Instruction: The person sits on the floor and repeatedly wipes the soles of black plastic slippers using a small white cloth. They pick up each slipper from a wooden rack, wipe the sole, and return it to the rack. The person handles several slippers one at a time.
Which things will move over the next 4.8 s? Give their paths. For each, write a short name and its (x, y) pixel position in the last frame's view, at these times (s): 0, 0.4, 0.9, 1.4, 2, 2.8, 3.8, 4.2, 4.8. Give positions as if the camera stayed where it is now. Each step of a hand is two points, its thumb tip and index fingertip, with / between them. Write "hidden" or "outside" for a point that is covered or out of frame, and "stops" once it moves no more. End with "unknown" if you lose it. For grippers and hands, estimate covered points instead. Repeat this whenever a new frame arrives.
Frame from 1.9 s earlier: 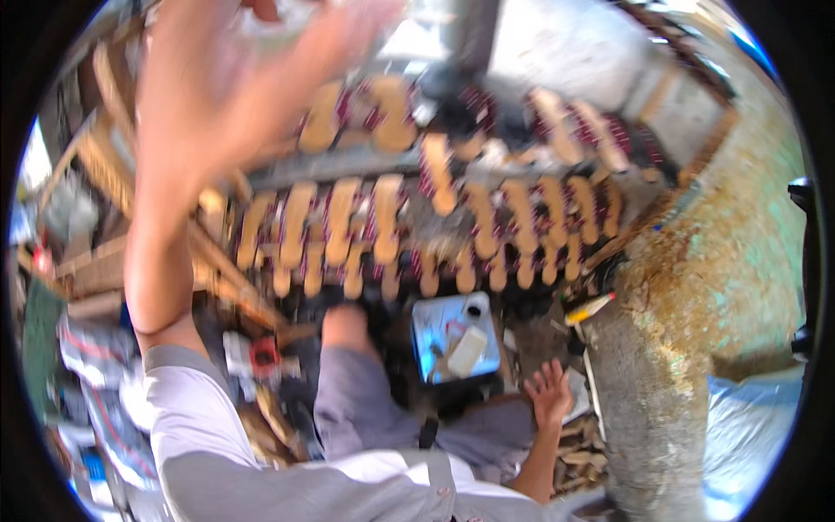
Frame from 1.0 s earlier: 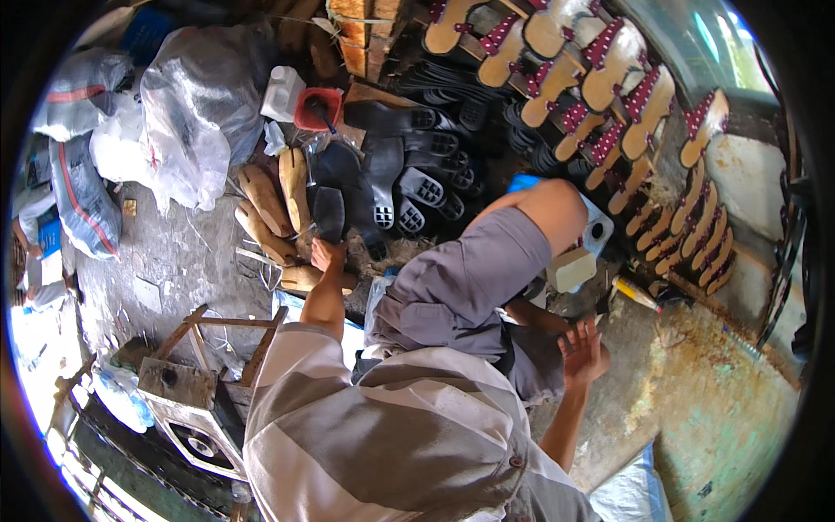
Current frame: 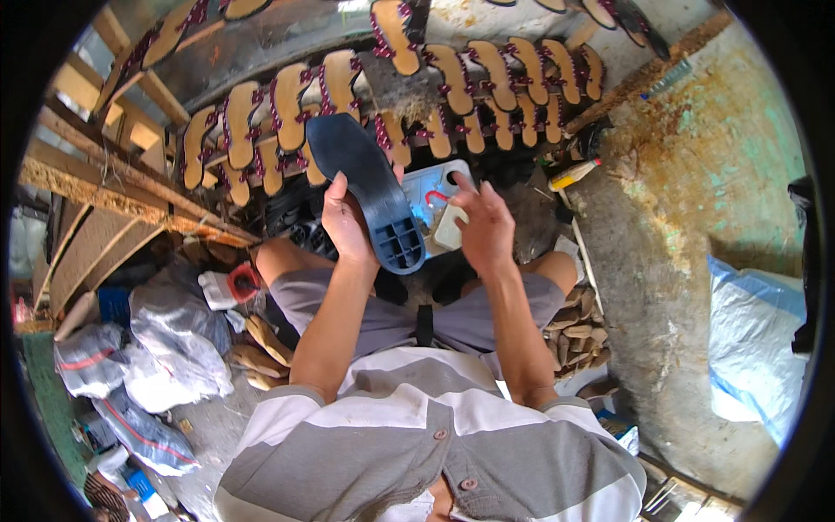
black plastic slipper sole: (367, 191) (387, 173) (367, 242) (405, 264) (406, 254) (372, 266) (369, 277) (379, 261) (408, 238)
left hand: (340, 174)/(366, 150) (350, 145)/(388, 124) (311, 164)/(402, 147) (375, 234)/(421, 182) (387, 228)/(419, 169) (352, 238)/(373, 190) (357, 254)/(386, 213) (369, 241)/(383, 226) (414, 254)/(405, 212)
right hand: (487, 190)/(458, 183) (455, 184)/(417, 182) (436, 195)/(445, 143) (469, 179)/(441, 169) (419, 258)/(425, 205) (479, 207)/(456, 184) (443, 227)/(467, 153) (472, 205)/(478, 183) (485, 211)/(447, 204)

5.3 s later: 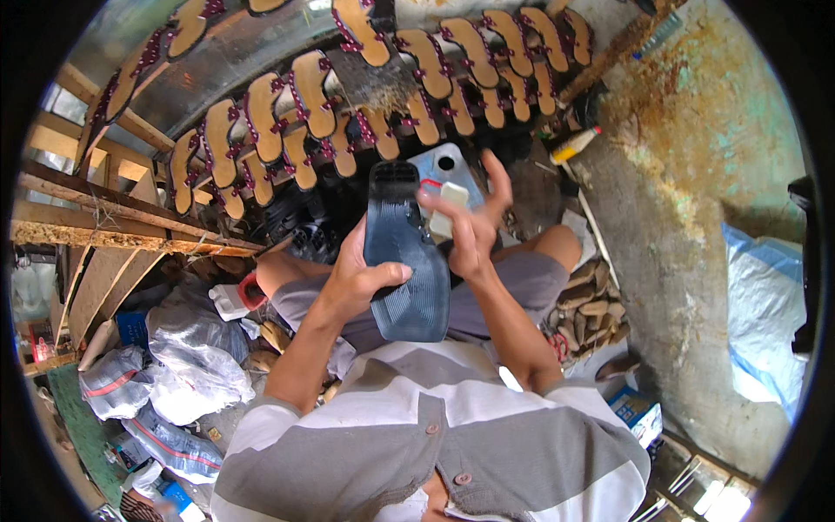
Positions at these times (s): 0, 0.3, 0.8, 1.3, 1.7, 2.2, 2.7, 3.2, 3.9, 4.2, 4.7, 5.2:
black plastic slipper sole: (403, 252) (390, 220) (390, 275) (397, 286) (377, 256) (369, 231) (367, 248) (397, 278) (359, 205) (363, 156) outside outside
left hand: (406, 267)/(405, 209) (392, 233)/(380, 180) (372, 224)/(423, 213) (365, 221)/(420, 207) (333, 206)/(380, 187) (326, 186)/(367, 162) (336, 212)/(364, 194) (378, 217)/(413, 207) (302, 183)/(320, 153) (256, 231)/(262, 174) (234, 315)/(239, 293) (247, 343)/(247, 329)
right hand: (452, 224)/(426, 202) (454, 242)/(419, 243) (420, 217)/(432, 154) (453, 188)/(415, 197) (442, 205)/(424, 180) (410, 292)/(387, 267) (437, 228)/(453, 214) (423, 220)/(410, 203) (408, 238)/(420, 186) (398, 186)/(442, 88) outside outside

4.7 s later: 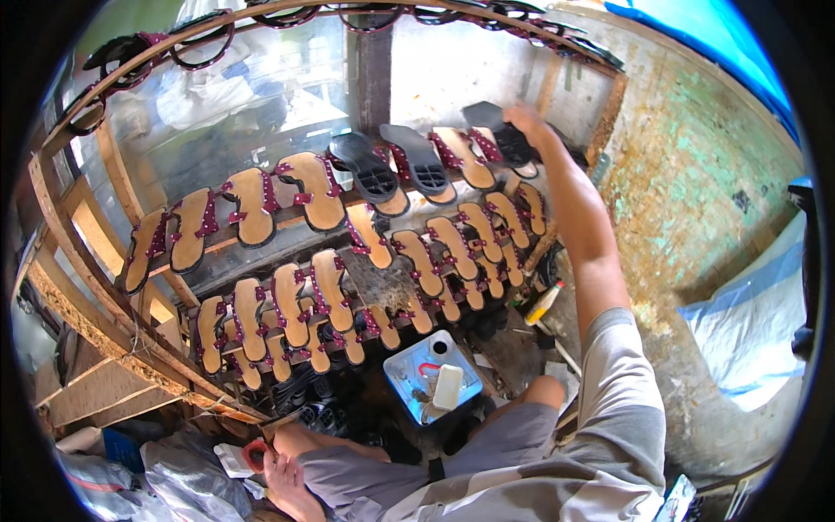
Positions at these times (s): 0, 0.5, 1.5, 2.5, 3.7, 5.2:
black plastic slipper sole: (501, 133) (525, 155) (548, 181) stops
black plastic slipper sole: hidden hidden (261, 480) (346, 365) (387, 434) (411, 424)
left hand: (264, 471)/(266, 454) (261, 499)/(259, 487) (276, 473)/(269, 474) (309, 371)/(330, 329) (373, 416)/(392, 377) (426, 437)/(409, 398)
right hand: (502, 114)/(505, 111) (523, 132)/(524, 122) (437, 408)/(454, 391) (424, 409)/(401, 401) (429, 420)/(411, 405) (453, 386)/(419, 390)

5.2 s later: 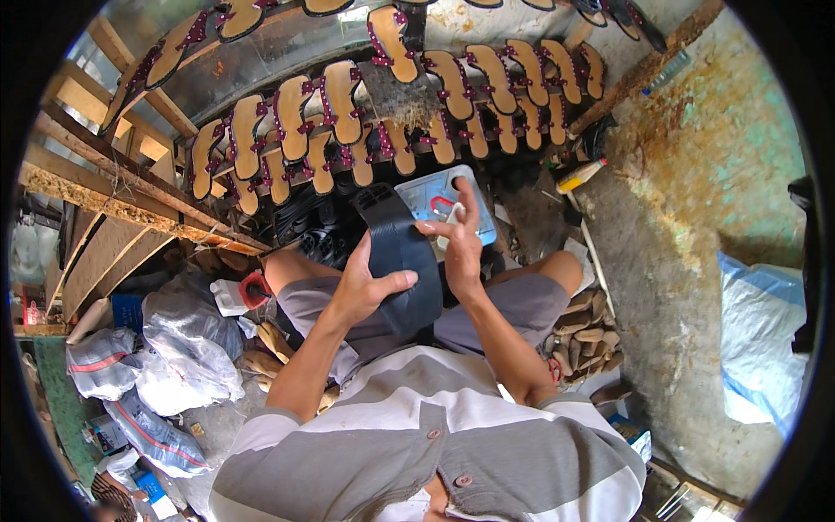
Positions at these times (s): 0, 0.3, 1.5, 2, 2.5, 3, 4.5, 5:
black plastic slipper sole: (399, 258) (408, 265) (339, 230) (383, 269) (385, 266) (391, 243) (390, 253) (383, 263)
left hand: (414, 278)/(404, 226) (421, 287)/(413, 229) (386, 231)/(353, 197) (353, 228)/(408, 211) (356, 237)/(391, 204) (357, 218)/(395, 195) (362, 211)/(382, 199) (366, 211)/(387, 195)
right hand: (459, 219)/(418, 217) (452, 214)/(422, 210) (424, 241)/(436, 195) (419, 216)/(424, 164) (449, 195)/(422, 185) (424, 275)/(403, 249) (404, 274)/(378, 268) (393, 265)/(388, 231)

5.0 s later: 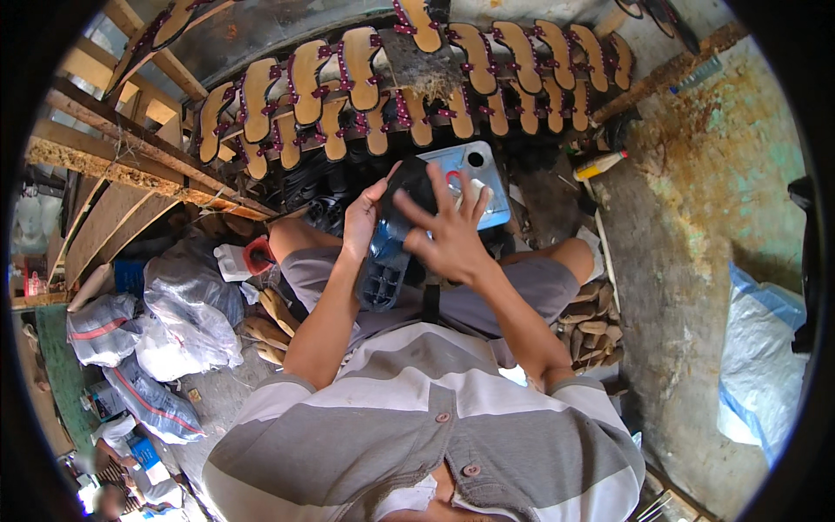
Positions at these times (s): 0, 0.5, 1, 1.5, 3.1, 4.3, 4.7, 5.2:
black plastic slipper sole: (393, 235) (386, 233) (383, 208) (371, 210) (375, 227) (453, 131) (470, 110) hidden
left hand: (379, 180)/(402, 165) (370, 182)/(396, 165) (356, 169)/(385, 156) (344, 170)/(362, 150) (328, 189)/(356, 172) (324, 234)/(339, 227) (361, 231)/(365, 226) (374, 224)/(375, 219)
right hand: (403, 238)/(401, 202) (400, 233)/(398, 196) (370, 292)/(360, 242) (377, 251)/(368, 218) (359, 228)/(357, 187) (481, 170)/(506, 94) (507, 146)/(525, 65) unknown

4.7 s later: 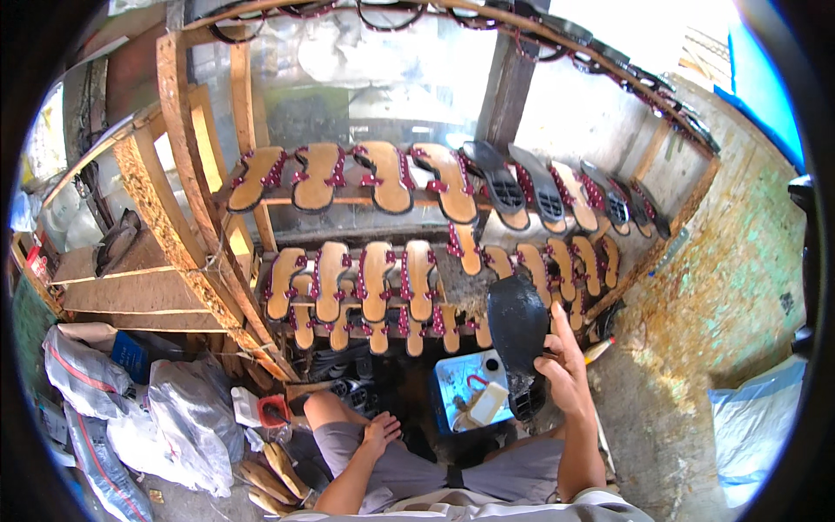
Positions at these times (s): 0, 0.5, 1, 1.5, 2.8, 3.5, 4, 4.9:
black plastic slipper sole: (519, 339) (614, 190) outside (482, 2) hidden hidden hidden hidden
left hand: (386, 416)/(387, 411) (396, 411)/(396, 407) (401, 410)/(401, 406) (400, 412)/(398, 408) (326, 458)/(328, 457) (368, 487)/(368, 488) (368, 490)/(369, 493) (340, 491)/(323, 497)
right hand: (542, 364)/(557, 306) (649, 191)/(647, 129) outside outside (516, 349)/(467, 350) (336, 299)/(328, 253) (339, 313)/(326, 270) (435, 384)/(434, 350)

